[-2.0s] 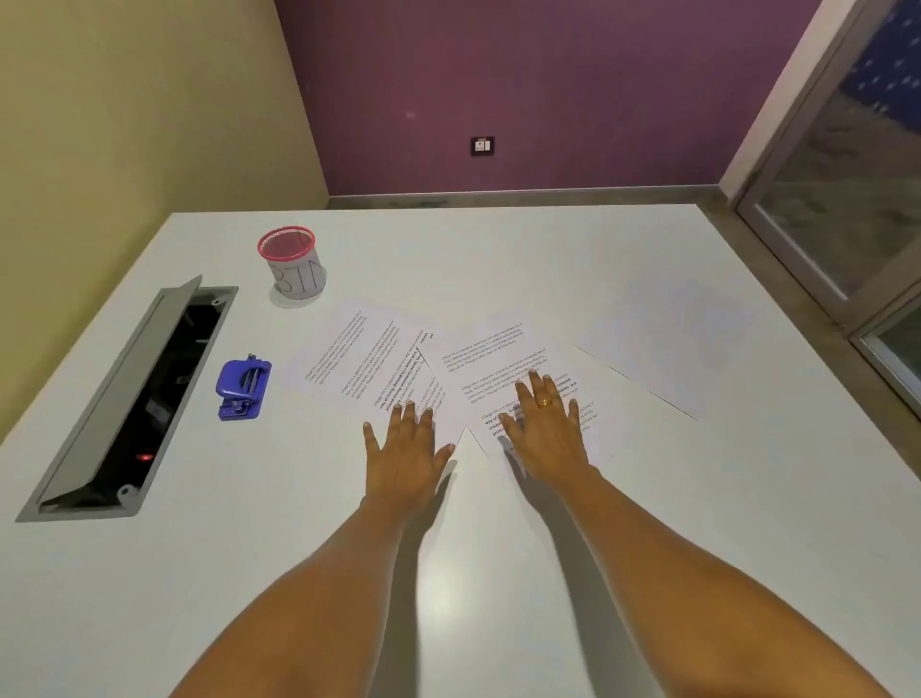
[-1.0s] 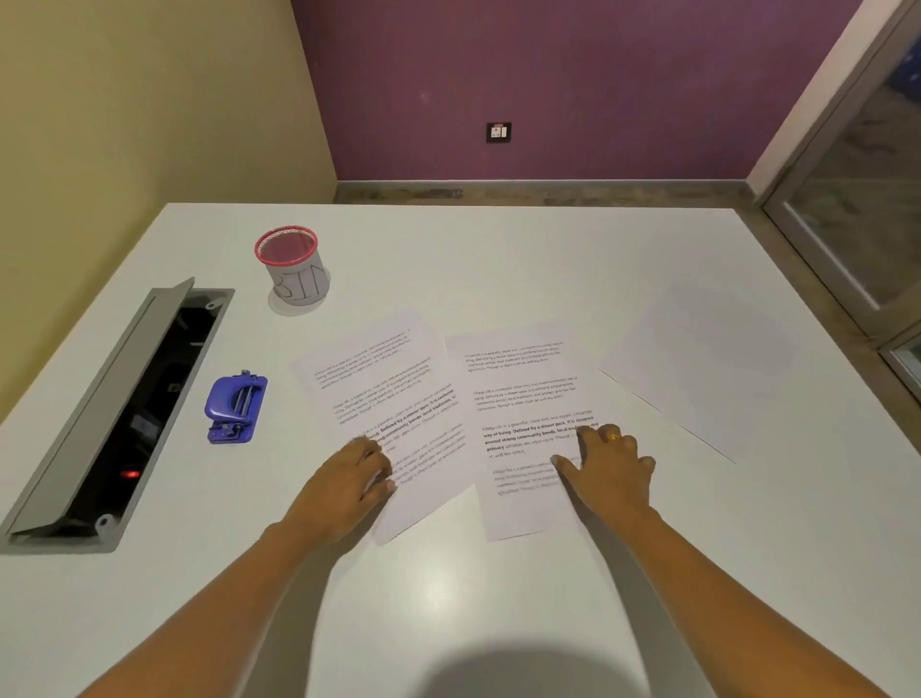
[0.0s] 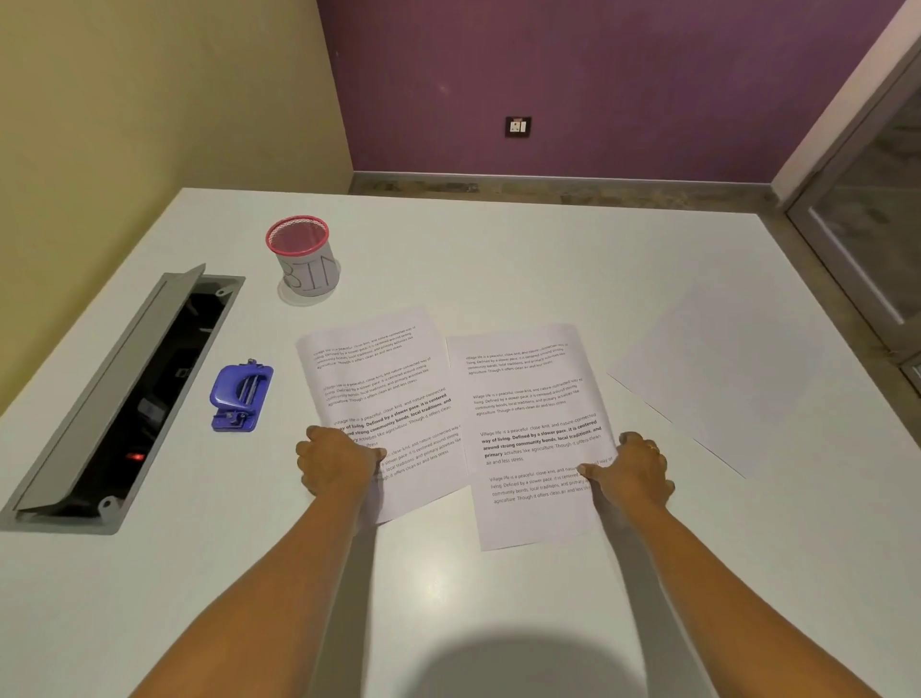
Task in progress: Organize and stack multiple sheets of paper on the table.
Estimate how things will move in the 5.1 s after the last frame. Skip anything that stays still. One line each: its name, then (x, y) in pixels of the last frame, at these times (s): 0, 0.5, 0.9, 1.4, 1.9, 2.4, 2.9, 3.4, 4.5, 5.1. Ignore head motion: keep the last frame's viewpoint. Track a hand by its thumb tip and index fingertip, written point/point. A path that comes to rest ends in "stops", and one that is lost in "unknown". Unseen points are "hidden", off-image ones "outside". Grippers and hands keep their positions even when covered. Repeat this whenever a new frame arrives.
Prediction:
printed paper sheet: (383, 406) (394, 405) (408, 411) (446, 432) hidden hidden hidden hidden hidden hidden
printed paper sheet: (530, 427) (529, 426) (540, 430) (561, 369) (478, 425) (463, 428) (466, 431) (472, 430) (477, 429) (402, 409)
printed paper sheet: (715, 368) (715, 368) (715, 368) (715, 368) (715, 368) (715, 366) (664, 379) (662, 392) (631, 363) (493, 414)
left hand: (386, 454)/(322, 446) (379, 459)/(334, 440) (367, 448)/(359, 424) (413, 458)/(422, 443) (419, 458)/(407, 427) (404, 454)/(397, 418) (401, 458)/(405, 432) (406, 468)/(386, 430) (419, 474)/(397, 439) (405, 480)/(397, 459)
right hand: (579, 466)/(622, 445) (580, 467)/(622, 447) (636, 459)/(638, 437) (673, 417)/(657, 395) (581, 447)/(565, 426) (637, 428)/(644, 409) (634, 435)/(634, 446) (666, 475)/(731, 480) (712, 386)/(710, 371) (486, 494)/(474, 493)

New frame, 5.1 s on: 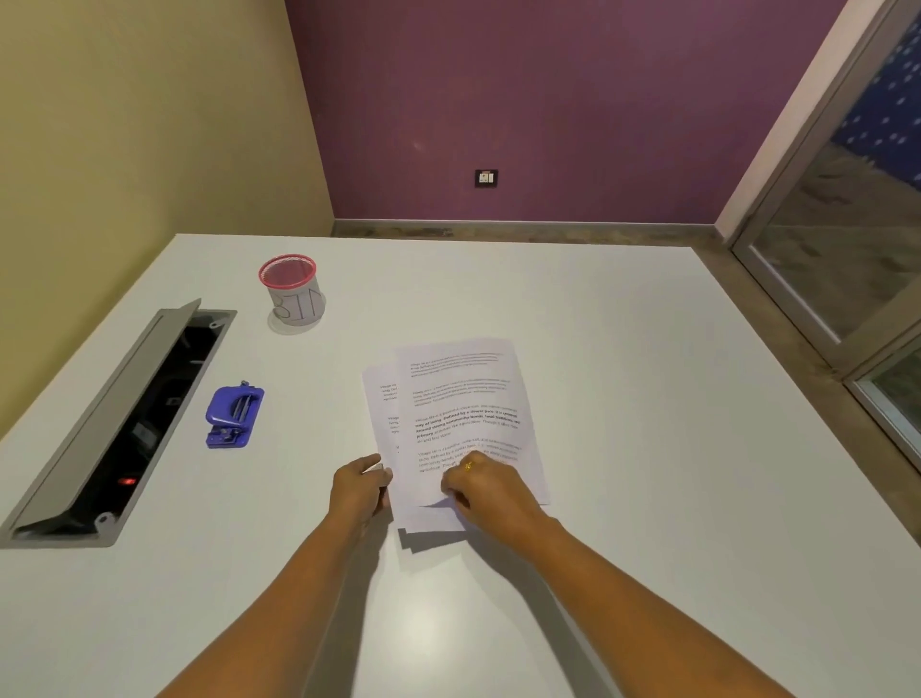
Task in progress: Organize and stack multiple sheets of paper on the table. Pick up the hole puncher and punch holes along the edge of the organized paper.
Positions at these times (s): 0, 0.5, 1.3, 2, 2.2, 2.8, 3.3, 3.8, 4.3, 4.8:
printed paper sheet: (384, 417) (378, 407) (448, 257) (481, 235) (494, 198) hidden hidden hidden hidden hidden
printed paper sheet: (465, 417) (454, 418) (493, 351) (514, 337) (492, 329) (468, 374) (474, 345) (470, 347) (471, 349) (464, 347)
left hand: (388, 480)/(380, 464) (398, 481)/(385, 449) (392, 398)/(406, 352) (373, 357)/(408, 319) (354, 350)/(376, 308) (376, 388)/(376, 364) (386, 362)/(389, 339) (392, 359)/(398, 339) (387, 363)/(393, 346) (385, 363)/(391, 344)
right hand: (461, 486)/(450, 487) (456, 486)/(455, 482) (546, 395)/(520, 401) (542, 376)/(495, 379) (518, 366)/(485, 370) (524, 373)/(524, 356) (528, 351)/(539, 328) (528, 346)/(539, 326) (535, 352)/(539, 338) (536, 358)/(537, 355)

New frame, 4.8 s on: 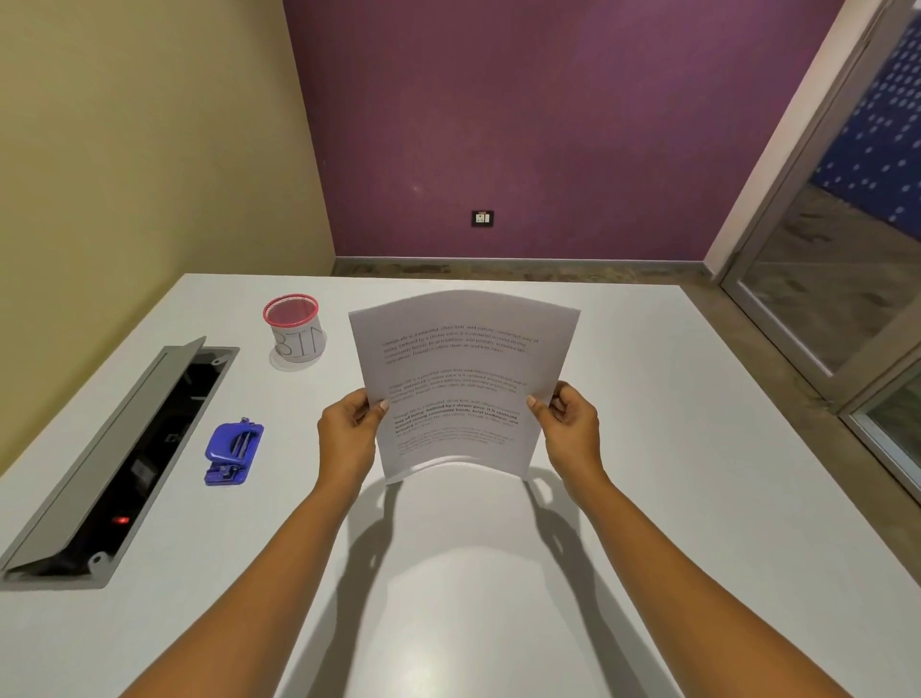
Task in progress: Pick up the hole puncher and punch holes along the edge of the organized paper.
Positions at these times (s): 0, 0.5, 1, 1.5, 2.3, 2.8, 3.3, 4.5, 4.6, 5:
printed paper sheet: (459, 386) (462, 395) (461, 393) (458, 397) (470, 400) (442, 396) (434, 387) (463, 413) (463, 407) (468, 414)
left hand: (383, 400)/(389, 381) (377, 414)/(383, 401) (381, 406)/(384, 393) (382, 408)/(382, 390) (391, 414)/(393, 400) (374, 410)/(377, 400) (379, 426)/(370, 426) (359, 432)/(361, 415) (356, 419)/(359, 402) (359, 437)/(366, 426)
right hand: (529, 395)/(530, 392) (532, 404)/(531, 393) (534, 402)/(531, 399) (538, 399)/(533, 396) (541, 417)/(541, 406) (523, 471)/(532, 479) (519, 447)/(515, 432) (562, 427)/(561, 414) (565, 418)/(564, 406) (562, 435)/(562, 420)

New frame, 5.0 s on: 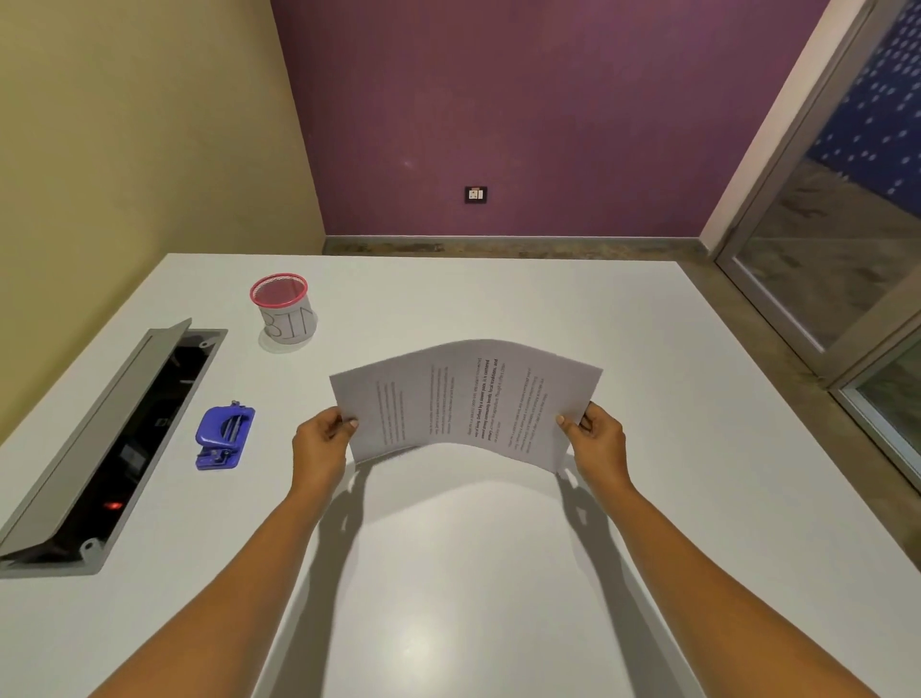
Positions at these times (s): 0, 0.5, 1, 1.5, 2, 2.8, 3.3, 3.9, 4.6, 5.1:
printed paper sheet: (463, 394) (464, 398) (465, 404) (462, 409) (468, 411) (449, 395) (477, 386) (465, 354) (463, 381) (466, 383)
left hand: (352, 419)/(360, 408) (354, 428)/(359, 413) (351, 425)/(356, 408) (348, 424)/(353, 413) (358, 429)/(362, 414) (379, 437)/(380, 433) (384, 433)/(361, 410) (382, 371)/(394, 357) (387, 396)/(394, 379) (384, 398)/(389, 380)
right hand: (559, 414)/(559, 399) (562, 419)/(562, 404) (565, 415)/(565, 401) (568, 416)/(568, 401) (571, 429)/(579, 413) (505, 443)/(502, 463) (530, 421)/(530, 407) (541, 387)/(534, 380) stops

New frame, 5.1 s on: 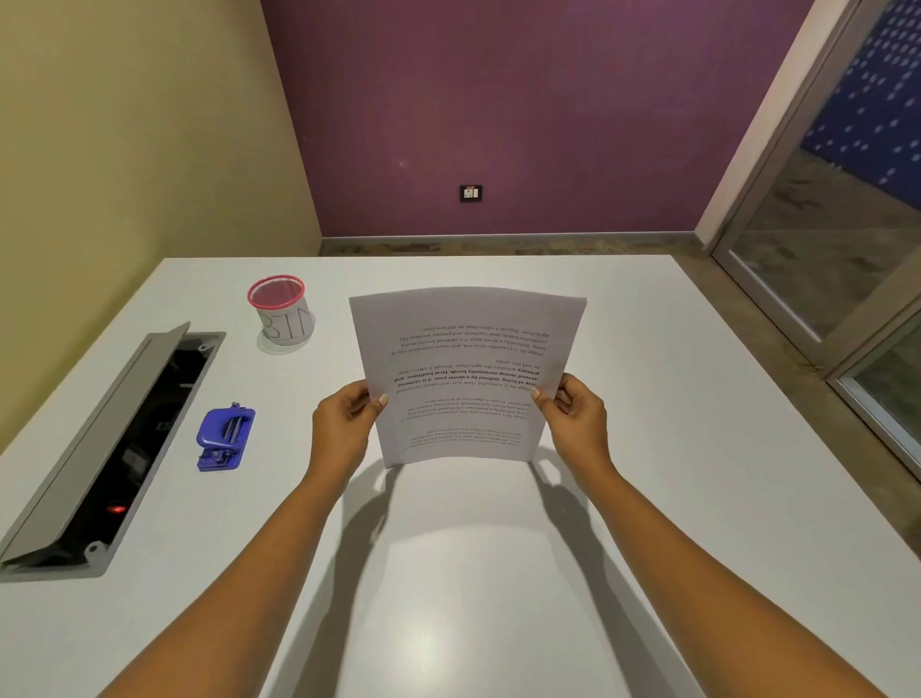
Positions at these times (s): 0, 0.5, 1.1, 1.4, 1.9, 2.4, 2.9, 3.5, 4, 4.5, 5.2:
printed paper sheet: (463, 379) (456, 376) (463, 378) (466, 378) (438, 388) (420, 381) (440, 409) (446, 415) (439, 440) (427, 430) (457, 368)
left hand: (383, 395)/(387, 378) (383, 398)/(387, 380) (382, 396)/(389, 379) (393, 405)/(397, 386) (372, 407)/(380, 394) (374, 426)/(373, 432) (332, 426)/(313, 413) (334, 413)/(310, 393) (380, 386)/(380, 377) (356, 390)/(363, 389) (368, 387)/(372, 378)
right hand: (533, 387)/(534, 379) (531, 392)/(533, 378) (538, 390)/(534, 385) (534, 396)/(533, 383) (511, 463)/(521, 479) (500, 456)/(496, 445) (543, 442)/(533, 428) (558, 417)/(542, 404) (542, 397)/(530, 402) (548, 409)/(555, 405) (516, 396)/(512, 381)

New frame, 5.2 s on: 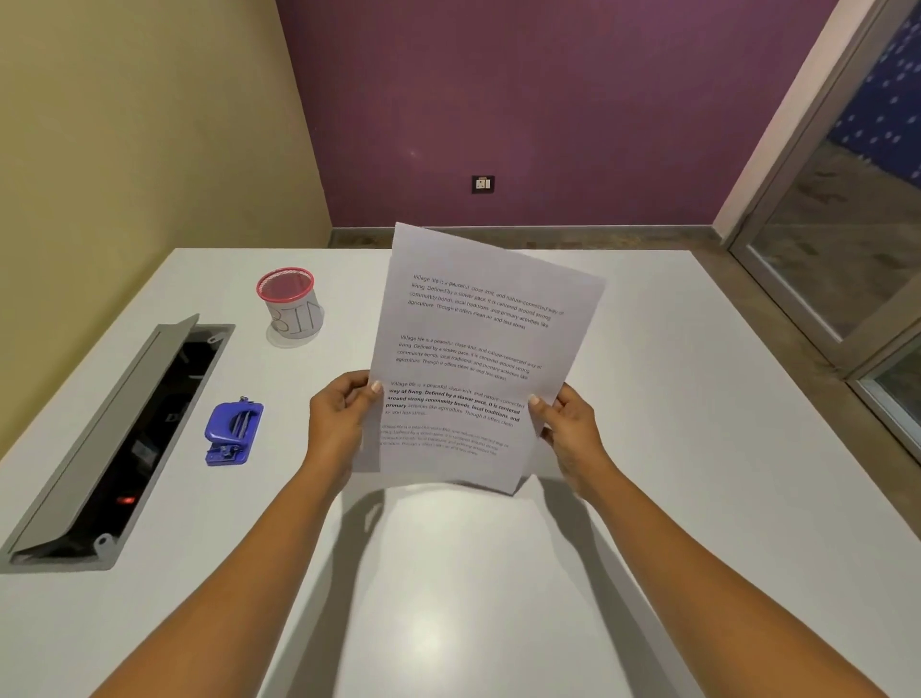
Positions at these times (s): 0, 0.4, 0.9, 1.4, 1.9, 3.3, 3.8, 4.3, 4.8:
printed paper sheet: (469, 367) (455, 380) (466, 356) (451, 373) (461, 383) (453, 398) (456, 427) (455, 434) (454, 441)
blue hole puncher: (233, 430) (233, 430) (233, 430) (236, 428) (280, 427) (364, 399) (378, 425) stops
left hand: (377, 385)/(381, 376) (380, 406)/(385, 389) (302, 405)/(301, 400) (232, 425)/(220, 431) (282, 416)/(266, 420) (362, 391)/(348, 381) (378, 414)/(362, 409) (381, 413)/(365, 406) (377, 417)/(371, 409)
right hand: (529, 398)/(526, 381) (521, 405)/(517, 388) (522, 391)/(518, 377) (508, 395)/(504, 387) (516, 405)/(511, 395) (519, 417)/(512, 405) (519, 439)/(514, 429) (514, 446)/(510, 435) (512, 444)/(508, 435)

